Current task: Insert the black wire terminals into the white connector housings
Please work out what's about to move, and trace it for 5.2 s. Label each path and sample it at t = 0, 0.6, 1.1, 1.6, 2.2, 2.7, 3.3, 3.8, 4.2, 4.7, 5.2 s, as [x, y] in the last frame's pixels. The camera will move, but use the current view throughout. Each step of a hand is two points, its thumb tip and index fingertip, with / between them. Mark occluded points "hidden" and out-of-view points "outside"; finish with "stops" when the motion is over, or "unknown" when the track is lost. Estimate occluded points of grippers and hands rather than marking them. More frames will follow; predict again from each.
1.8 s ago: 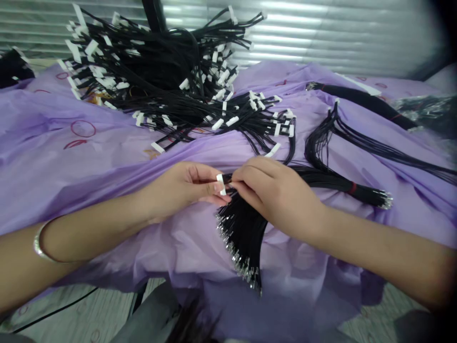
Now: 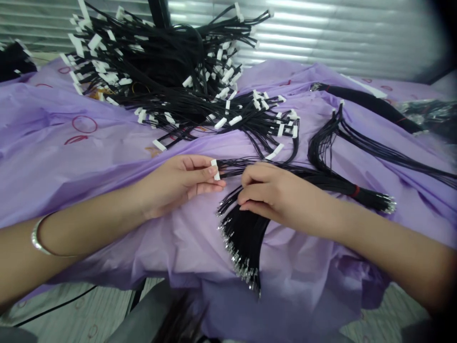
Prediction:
white connector housing with black wires: [215, 170] [221, 182] [218, 177] [217, 172] [219, 178] [216, 171] [215, 169] [215, 170] [216, 172] [219, 176] [219, 176]
black wire with metal terminal: [237, 202] [238, 182] [235, 179] hidden hidden hidden hidden hidden hidden hidden hidden
black wire with metal terminal: hidden hidden hidden [239, 188] [241, 176] [244, 171] hidden hidden hidden hidden hidden
black wire with metal terminal: hidden hidden hidden hidden hidden hidden [237, 191] [232, 199] [240, 180] [237, 175] [237, 175]
left hand: [222, 172]/[222, 175] [230, 187]/[234, 191] [228, 179]/[227, 184] [224, 173]/[223, 178] [229, 183]/[232, 185] [225, 173]/[224, 175] [223, 171]/[220, 173] [224, 172]/[221, 174] [225, 173]/[225, 178] [228, 179]/[230, 181] [227, 178]/[229, 180]
right hand: [243, 203]/[244, 210] [244, 185]/[249, 192] [244, 183]/[240, 180] [243, 188]/[243, 190] [247, 178]/[251, 187] [246, 178]/[243, 177] [241, 187]/[240, 191] [234, 200]/[232, 202] [244, 183]/[243, 187] [241, 180]/[242, 183] [242, 179]/[245, 184]

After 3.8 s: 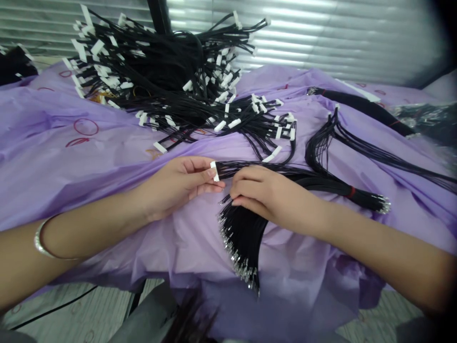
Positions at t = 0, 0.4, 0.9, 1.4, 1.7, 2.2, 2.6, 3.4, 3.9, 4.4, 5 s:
white connector housing with black wires: [214, 171] [216, 174] [218, 178] [218, 178] [219, 181] [223, 182] [212, 169] [214, 171] [213, 170] [213, 171] [216, 180]
black wire with metal terminal: [231, 200] [238, 182] [235, 177] [236, 177] [229, 180] hidden hidden hidden hidden hidden hidden
black wire with metal terminal: hidden hidden hidden hidden hidden hidden hidden [237, 198] [237, 197] [236, 191] [237, 181]
left hand: [223, 174]/[220, 175] [224, 175]/[224, 180] [227, 180]/[229, 183] [226, 180]/[228, 182] [228, 183]/[227, 185] [218, 183]/[238, 179] [219, 174]/[222, 162] [222, 174]/[222, 174] [221, 173]/[221, 171] [223, 174]/[223, 175] [227, 184]/[224, 172]
right hand: [233, 201]/[231, 203] [242, 184]/[242, 188] [240, 181]/[240, 184] [240, 181]/[243, 185] [235, 183]/[238, 188] [262, 165]/[247, 157] [245, 174]/[240, 161] [241, 196]/[243, 196] [242, 196]/[235, 200] [241, 192]/[237, 193] [243, 185]/[244, 192]

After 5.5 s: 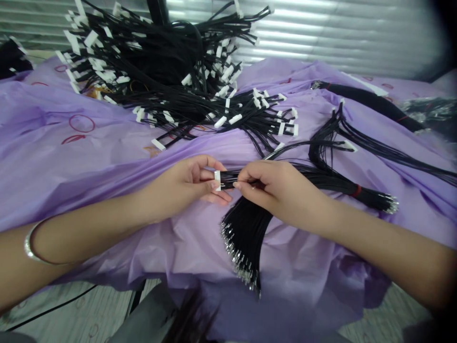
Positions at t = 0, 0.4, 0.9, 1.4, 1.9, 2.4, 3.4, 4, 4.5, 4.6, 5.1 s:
black wire with metal terminal: hidden hidden [247, 171] [241, 177] [241, 176] [235, 182] hidden hidden hidden hidden hidden
black wire with metal terminal: hidden hidden hidden hidden hidden hidden [245, 183] [240, 193] [240, 175] [238, 176] [236, 178]
left hand: [228, 186]/[224, 172] [230, 188]/[226, 175] [222, 177]/[217, 165] [225, 178]/[220, 169] [225, 179]/[220, 169] [220, 182]/[222, 172] [220, 175]/[216, 165] [218, 174]/[217, 165] [224, 183]/[222, 170] stops
right hand: [243, 187]/[242, 192] [237, 186]/[238, 191] [251, 174]/[249, 174] [238, 180]/[240, 187] [239, 180]/[243, 188] [232, 183]/[238, 193] [249, 183]/[247, 185] [244, 190]/[244, 193] [245, 175]/[243, 178] [243, 178]/[242, 181] [240, 181]/[241, 184]

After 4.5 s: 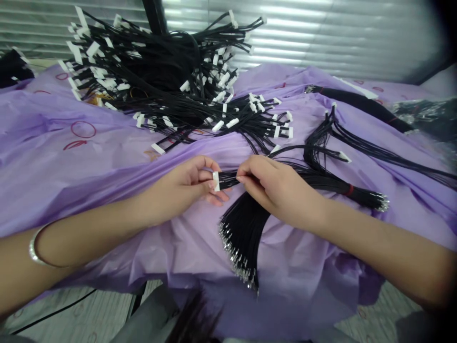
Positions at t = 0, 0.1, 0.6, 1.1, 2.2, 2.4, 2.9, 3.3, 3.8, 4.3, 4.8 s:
black wire with metal terminal: [237, 176] [235, 177] [233, 180] [228, 182] hidden hidden hidden hidden hidden hidden hidden
left hand: [222, 184]/[220, 172] [222, 184]/[220, 173] [223, 185]/[221, 174] [222, 182]/[219, 173] [227, 184]/[221, 177] [229, 189]/[223, 181] [227, 190]/[223, 183] [227, 189]/[223, 184] [228, 190]/[224, 183] [225, 187]/[222, 182] [226, 186]/[221, 179]
right hand: [242, 177]/[240, 180] [240, 179]/[239, 182] [237, 182]/[238, 185] [237, 181]/[235, 186] [242, 181]/[246, 190] [245, 184]/[247, 192] [242, 184]/[246, 194] [241, 183]/[245, 192] [242, 185]/[244, 191] [240, 184]/[243, 190] [243, 182]/[240, 187]

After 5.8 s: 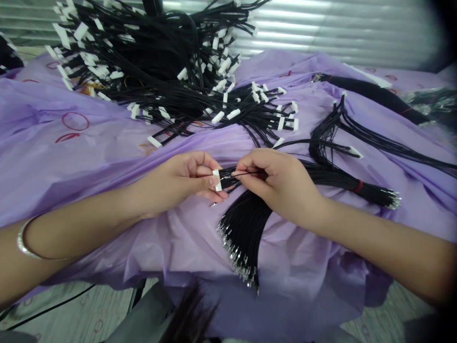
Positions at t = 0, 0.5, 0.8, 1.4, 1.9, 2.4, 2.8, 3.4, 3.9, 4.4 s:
white connector housing with black wires: [217, 180] [216, 179] [217, 180] [216, 176] [213, 164] [214, 168] [216, 174] stops
black wire with metal terminal: [243, 172] [239, 173] [239, 174] [232, 172] hidden hidden hidden hidden hidden hidden
black wire with metal terminal: hidden hidden hidden hidden [230, 188] [238, 203] [230, 192] [241, 170] stops
left hand: [226, 182]/[220, 177] [226, 180]/[222, 177] [227, 183]/[221, 178] [225, 176]/[220, 169] [216, 164]/[217, 157] [218, 168]/[217, 161] [221, 175]/[223, 169] [225, 178]/[228, 176] [225, 179]/[224, 173] [224, 177]/[223, 171]
right hand: [240, 174]/[242, 179] [235, 176]/[238, 180] [234, 180]/[234, 183] [238, 178]/[232, 177] [235, 185]/[227, 181] [242, 198]/[243, 201] [239, 192]/[233, 196] [246, 174]/[249, 183] stops

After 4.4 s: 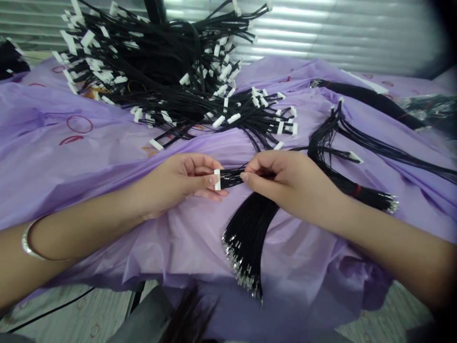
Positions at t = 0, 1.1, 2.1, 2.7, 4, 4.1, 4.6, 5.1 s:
black wire with metal terminal: hidden hidden hidden [242, 180] [232, 177] [234, 178] hidden hidden
right hand: [247, 176]/[251, 186] [241, 175]/[246, 186] [242, 182]/[240, 183] [249, 185]/[250, 191] [237, 177]/[240, 183] [240, 181]/[242, 184] [246, 183]/[246, 190] [250, 179]/[254, 187]

